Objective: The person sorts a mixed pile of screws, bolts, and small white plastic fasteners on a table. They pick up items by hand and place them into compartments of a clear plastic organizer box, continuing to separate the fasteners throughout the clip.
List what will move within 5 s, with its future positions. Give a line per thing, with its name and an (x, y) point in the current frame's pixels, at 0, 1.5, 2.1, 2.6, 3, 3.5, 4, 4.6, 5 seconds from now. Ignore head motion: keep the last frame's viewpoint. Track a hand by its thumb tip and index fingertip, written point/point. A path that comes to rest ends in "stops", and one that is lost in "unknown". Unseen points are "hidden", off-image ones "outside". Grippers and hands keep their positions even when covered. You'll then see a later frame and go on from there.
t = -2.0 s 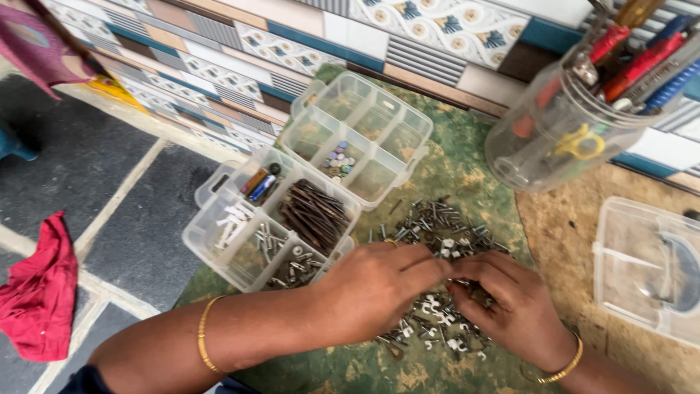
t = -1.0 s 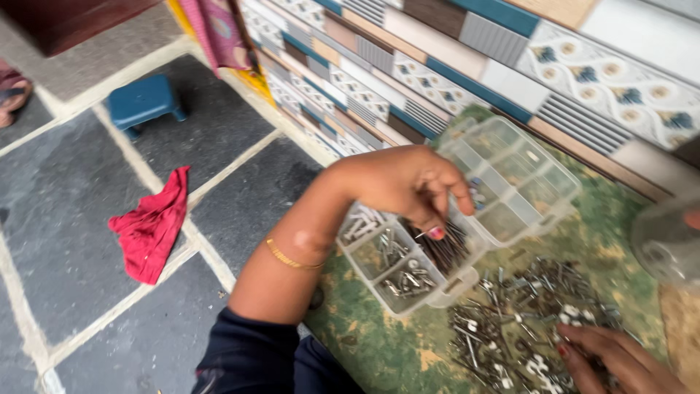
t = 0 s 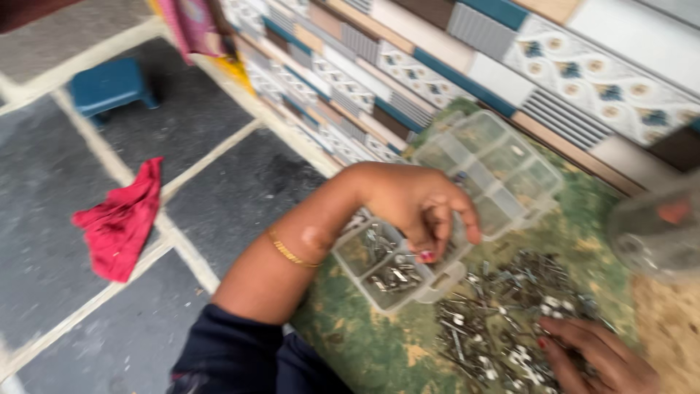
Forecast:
thin silver nail: (416, 254) (440, 169) stops
left hand: (424, 255)/(481, 241) (509, 326)/(523, 309) (520, 348)/(498, 326) (515, 341)/(499, 327) (515, 342)/(504, 329) (516, 344)/(501, 329) (508, 350)/(503, 333) (518, 344)/(507, 331) (518, 339)/(516, 330)
right hand: (550, 337)/(551, 326) (544, 359)/(549, 326) (552, 368)/(574, 333) (553, 367)/(578, 331) (551, 368)/(580, 329) (550, 369)/(579, 328) (543, 371)/(570, 331) (552, 371)/(579, 330) (548, 372)/(577, 332)

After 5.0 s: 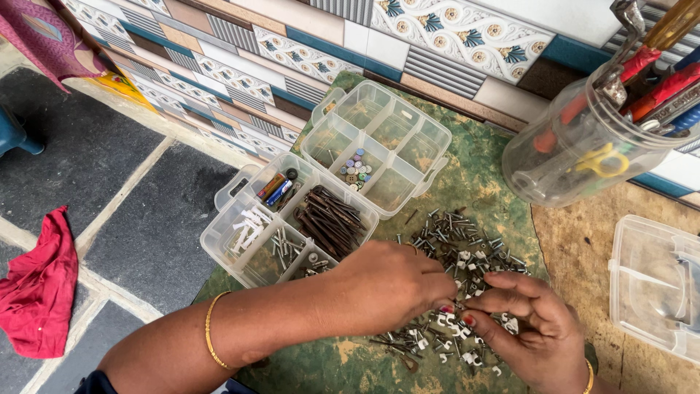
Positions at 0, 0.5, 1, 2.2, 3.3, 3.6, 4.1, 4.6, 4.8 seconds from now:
small dark screw: (457, 298) (447, 290) hidden hidden hidden hidden (321, 161) stops
left hand: (437, 304)/(434, 296) (436, 294)/(442, 283) (448, 317)/(456, 302) (322, 251)/(331, 240) (320, 147)/(324, 138) (311, 149)/(315, 128) (416, 310)/(438, 268) stops
right hand: (476, 321)/(492, 277) (481, 315)/(495, 275) (494, 309)/(501, 273) (517, 276)/(496, 255) (508, 246)/(480, 270) (510, 262)/(498, 241) (505, 310)/(510, 248) (478, 340)/(469, 299) (456, 313)/(455, 297)

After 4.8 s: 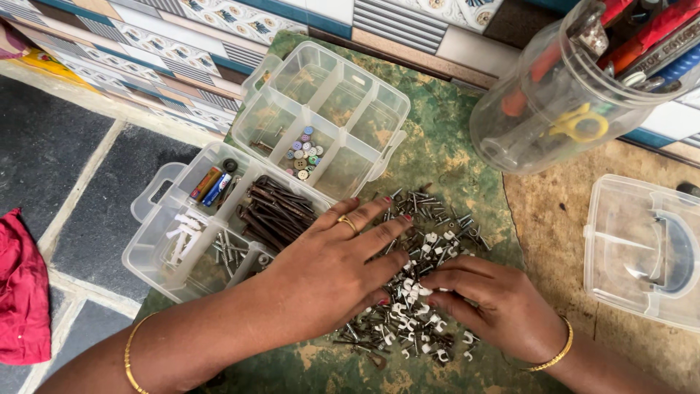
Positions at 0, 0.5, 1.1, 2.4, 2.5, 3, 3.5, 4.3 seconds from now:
white plastic cable clip: hidden hidden (363, 203) (347, 163) stops
white plastic cable clip: hidden hidden hidden (385, 235) (350, 182) (321, 185) stops
left hand: (383, 304)/(400, 257) (395, 318)/(411, 296) (346, 221)/(351, 222) (360, 235)/(361, 237) (344, 193)/(333, 194) (352, 247)/(361, 242) (371, 323)/(375, 310) (385, 313)/(391, 300)
right hand: (431, 301)/(428, 285) (442, 298)/(440, 286) (438, 310)/(425, 292) (443, 309)/(436, 265) (444, 307)/(436, 264) (423, 316)/(417, 280) (426, 322)/(426, 298) (433, 314)/(437, 299)

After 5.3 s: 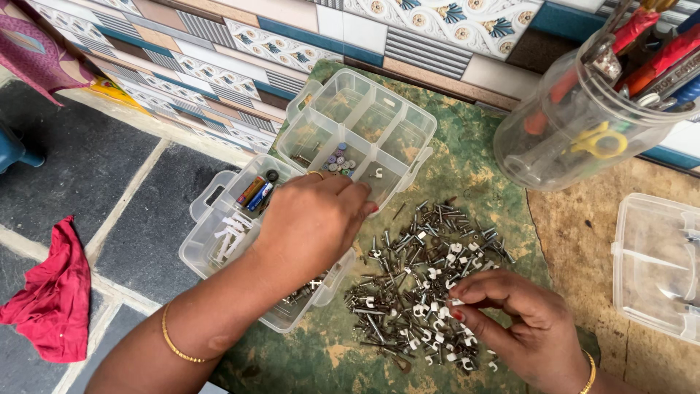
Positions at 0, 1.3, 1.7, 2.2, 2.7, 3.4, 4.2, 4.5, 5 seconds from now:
white plastic cable clip: (456, 301) (385, 192) stops
white plastic cable clip: hidden hidden (452, 295) (443, 316) (362, 182) (368, 193) stops
left hand: (371, 203)/(363, 201) (387, 261)/(396, 256) (413, 306)/(422, 289) (411, 326)/(406, 315) (376, 207)/(361, 208) (397, 266)/(391, 253) (407, 306)/(423, 294) (402, 336)/(406, 320) (352, 282)/(346, 262)
right hand: (465, 313)/(464, 299) (455, 303)/(452, 279) (461, 305)/(457, 286) (453, 324)/(450, 311) (456, 321)/(451, 296) (455, 312)/(440, 279) (459, 320)/(452, 290) (455, 345)/(449, 310) (485, 294)/(477, 260)

